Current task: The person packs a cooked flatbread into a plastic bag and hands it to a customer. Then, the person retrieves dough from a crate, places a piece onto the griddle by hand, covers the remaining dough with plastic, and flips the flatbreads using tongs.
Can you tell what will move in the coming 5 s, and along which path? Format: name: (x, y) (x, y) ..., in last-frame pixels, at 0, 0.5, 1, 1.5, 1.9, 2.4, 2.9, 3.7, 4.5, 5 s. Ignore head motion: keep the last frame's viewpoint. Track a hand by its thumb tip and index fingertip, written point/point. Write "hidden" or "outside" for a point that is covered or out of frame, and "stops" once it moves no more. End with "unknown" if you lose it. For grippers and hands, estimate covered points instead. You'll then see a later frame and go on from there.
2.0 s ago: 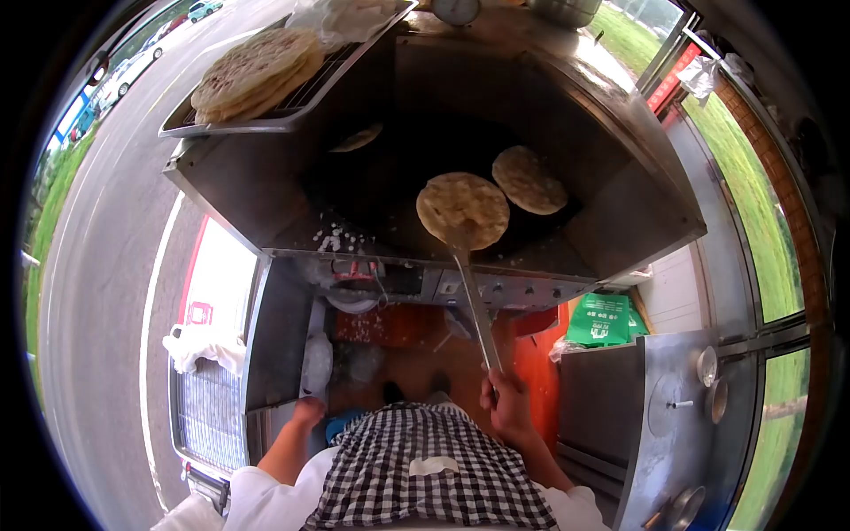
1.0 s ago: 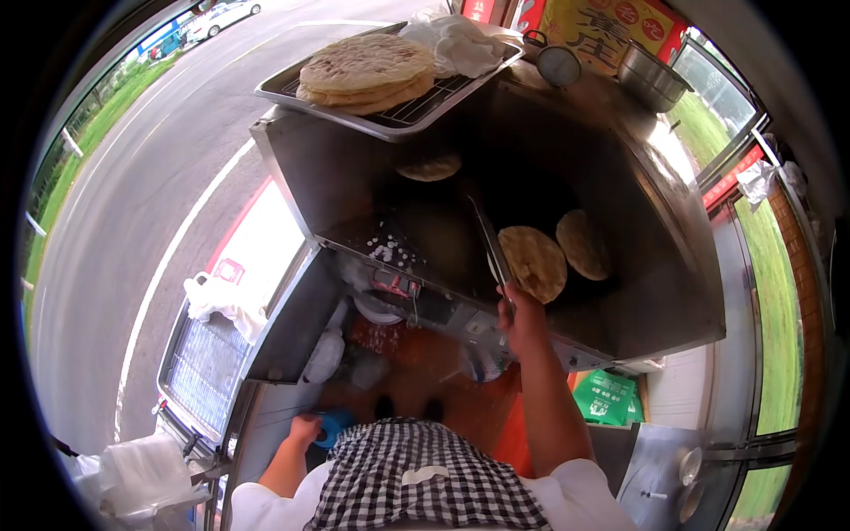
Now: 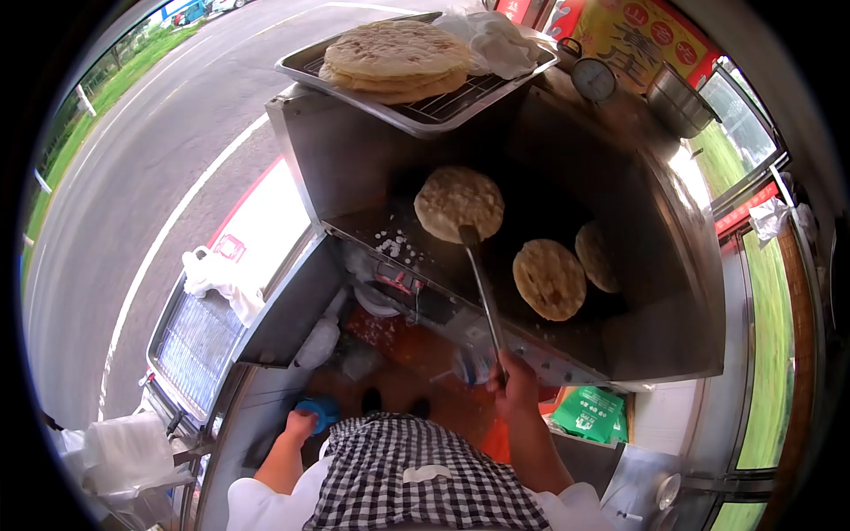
metal tongs: (485, 299) (504, 310) (504, 338) (548, 382) (578, 396) (637, 483) outside outside (645, 502) outside
round pale flatbread: (458, 203) (474, 230) (483, 242) (490, 241) (490, 241) (490, 241) (490, 241) (490, 241) hidden hidden
left hand: (316, 414)/(315, 417) (314, 390)/(315, 393) (305, 395)/(304, 396) (326, 391)/(324, 392) (348, 409)/(346, 411) (346, 413)/(344, 411) (427, 400)/(429, 403) outside (627, 453)/(621, 451) (626, 478)/(629, 470)
right hand: (504, 346)/(495, 346) (495, 364)/(492, 359) (491, 400)/(497, 386) (519, 429)/(510, 424) (533, 430)/(524, 429) (559, 502)/(552, 490) outside outside outside outside

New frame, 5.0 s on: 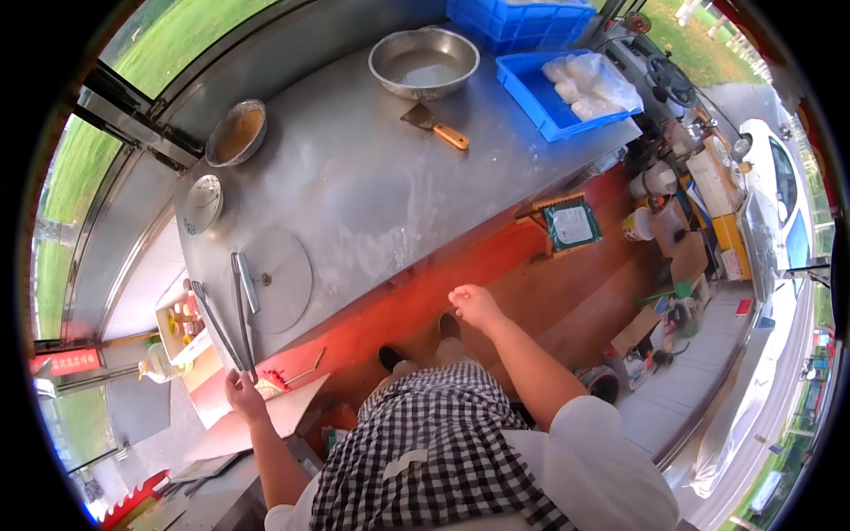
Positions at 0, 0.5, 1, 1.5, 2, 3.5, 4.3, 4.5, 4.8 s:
metal tongs: (234, 324) (273, 299) (273, 299) hidden hidden hidden hidden hidden hidden
steel cabinet door: (475, 235) (475, 235) (475, 235) (475, 235) (489, 225) (568, 261) (594, 265) (584, 273) (553, 277)
left hand: (241, 373)/(235, 371) (351, 370)/(346, 363) (381, 315)/(382, 303) (434, 291)/(430, 261) (448, 275)/(428, 247) (502, 314)/(500, 305) (521, 292)/(521, 286) (559, 322)/(569, 313) (506, 334)/(514, 323)
right hand: (450, 295)/(452, 299) (430, 268)/(437, 263) (532, 363)/(527, 369) (528, 379)/(523, 383) (562, 361)/(558, 364) (560, 337)/(582, 325) (579, 335)/(600, 322) (552, 346)/(570, 335) (537, 396)/(541, 392)

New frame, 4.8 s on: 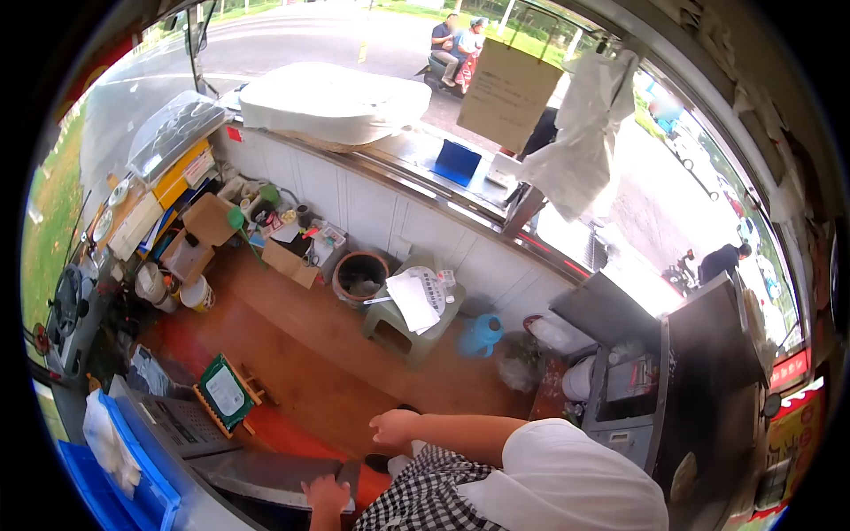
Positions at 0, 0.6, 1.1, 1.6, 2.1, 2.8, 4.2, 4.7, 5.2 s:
steel cabinet door: (272, 478) (239, 469) (239, 469) (239, 469) (239, 469) (239, 469) (239, 469) hidden hidden
clear plastic bag: hidden hidden hidden hidden (610, 185) (553, 255) (339, 265) (322, 194) (334, 174)
left hand: (343, 486)/(330, 479) (358, 449)/(355, 457) (374, 402)/(370, 412) (388, 366)/(381, 368) (427, 341)/(418, 339) (559, 273)/(550, 266) (340, 269)/(345, 272) (307, 171)/(310, 174) (295, 186)/(295, 182)
right hand: (378, 439)/(374, 425) (468, 389)/(465, 381) (564, 303)/(562, 298) (616, 254)/(612, 253) (602, 207)/(601, 208) (549, 324)/(555, 314) (352, 280)/(360, 279) (342, 210)/(352, 172) (362, 153)/(354, 156)

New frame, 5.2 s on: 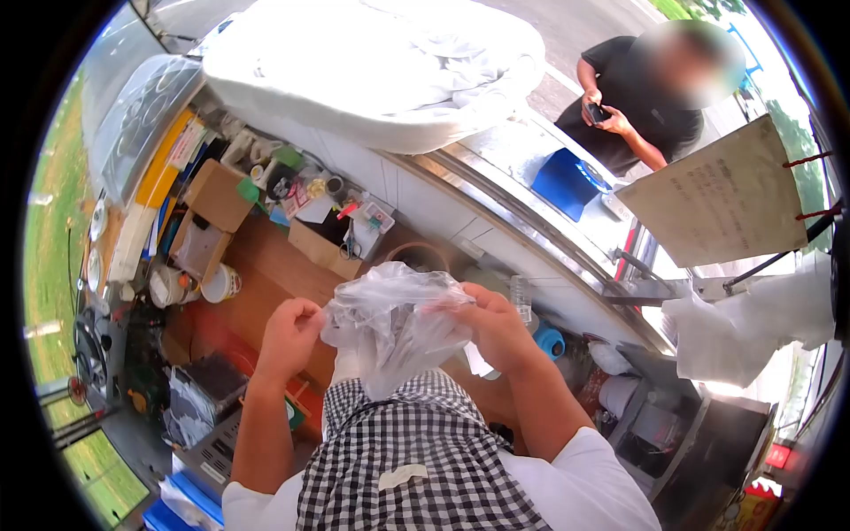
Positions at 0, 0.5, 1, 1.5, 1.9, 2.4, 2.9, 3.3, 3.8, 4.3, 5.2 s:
clear plastic bag: (394, 325) (314, 180) (458, 215) (557, 187) (517, 160) (518, 104) (459, 77) (446, 82) (455, 75) (435, 56) (462, 5)
white cover cloth: (392, 53) (392, 53) (392, 53) (388, 54) (377, 37) (365, 59) (365, 59) (365, 59) (365, 59) (365, 59) (360, 46)
golden cooked flatbread: hidden hidden hidden hidden (412, 68) (412, 68) (412, 68) hidden hidden hidden outside
clear plastic liner sheet: hidden hidden hidden hidden (430, 67) (421, 72) (389, 55) (375, 58) (371, 54) (377, 49) hidden
left hand: (324, 324)/(321, 307) (255, 112)/(272, 119) (401, 174)/(411, 193) (433, 98)/(432, 93) (417, 40)/(414, 39) (408, 75)/(408, 75) (382, 54)/(384, 54) (379, 59)/(380, 59) (374, 54)/(377, 55) (380, 46)/(383, 46) (389, 45)/(400, 51)
right hand: (451, 306)/(433, 301) (435, 204)/(389, 197) (495, 187)/(468, 152) (614, 186)/(613, 178) (583, 146)/(584, 145) (553, 79)/(554, 84) (425, 72)/(425, 81) (429, 89)/(433, 93) (426, 81)/(436, 84) (426, 62)/(426, 67) (449, 6)/outside

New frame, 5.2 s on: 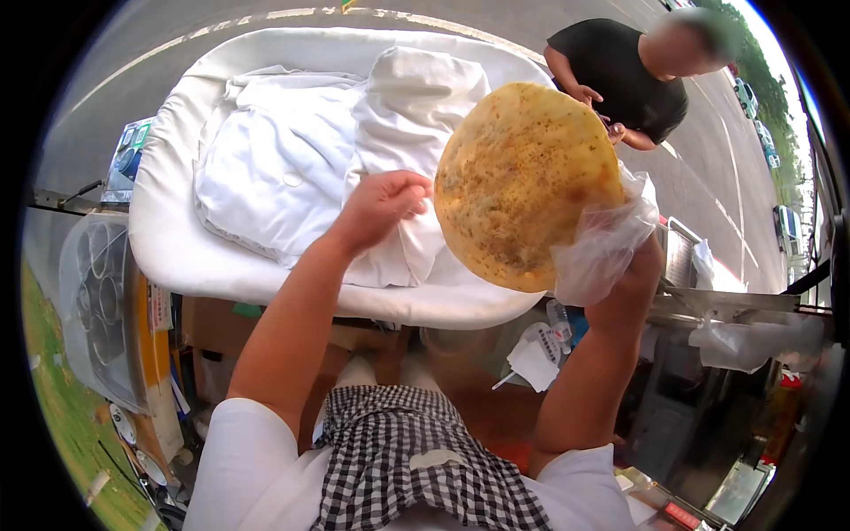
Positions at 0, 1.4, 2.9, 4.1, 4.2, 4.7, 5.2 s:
clear plastic bag: (604, 242) (511, 249) (427, 252) (406, 280) (399, 274) (374, 259) (386, 279)
golden cooked flatbread: (527, 186) (497, 303) (420, 280) (388, 262) (387, 262) (371, 250) (386, 284)
left hand: (423, 198)/(431, 192) (383, 226)/(381, 213) (317, 238)/(336, 237) (331, 314)/(338, 314) (334, 322)/(350, 306) (379, 328)/(408, 293) (334, 270)/(326, 278)
right hand: (579, 231)/(592, 198) (553, 270)/(527, 223) (522, 215)/(528, 220) (519, 335)/(514, 324) (495, 348)/(488, 339) (382, 321)/(399, 300) (454, 292)/(470, 289)

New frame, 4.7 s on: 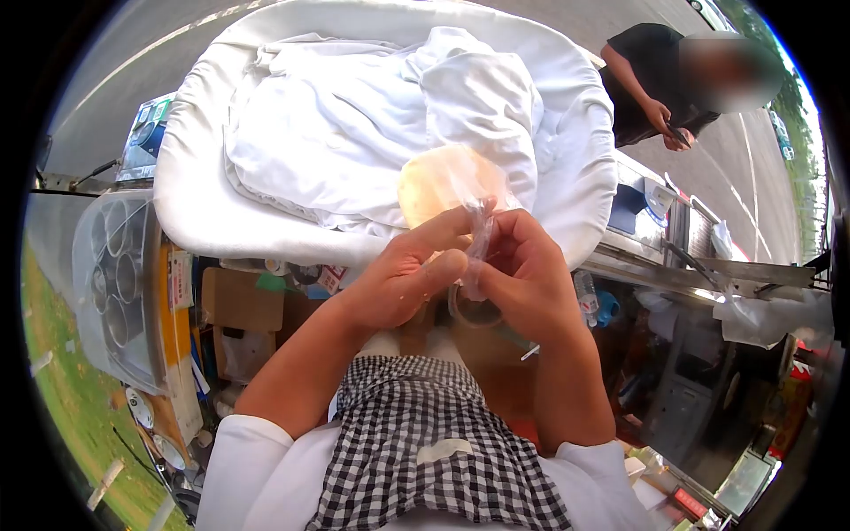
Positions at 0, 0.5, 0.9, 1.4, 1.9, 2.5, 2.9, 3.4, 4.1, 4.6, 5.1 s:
clear plastic bag: (458, 196) (466, 223) (482, 197) (660, 115) (681, 95) (623, 53) (573, 11) (535, 29) (517, 40) stops
white cover cloth: (379, 122) (379, 122) (379, 122) (379, 122) (398, 131) (421, 132) stops
golden cooked flatbread: (452, 190) (463, 229) (452, 197) (644, 117) (675, 98) (621, 58) (573, 16) (533, 32) (517, 43) stops
left hand: (472, 261)/(490, 232) (406, 213)/(397, 221) (549, 257)/(557, 206) (573, 208)/(579, 159) (487, 150)/(465, 113) (543, 172)/(531, 137) (540, 204)/(533, 167) (471, 207)/(463, 174) (461, 207)/(452, 182) (434, 225)/(432, 197) (486, 326)/(497, 306)
right hand: (463, 260)/(478, 240) (531, 234)/(543, 233) (592, 204)/(570, 176) (789, 137)/(756, 89) (751, 80)/(737, 66) (721, 21)/(682, 0) outside outside outside (662, 129)/(646, 120) (601, 367)/(596, 355)

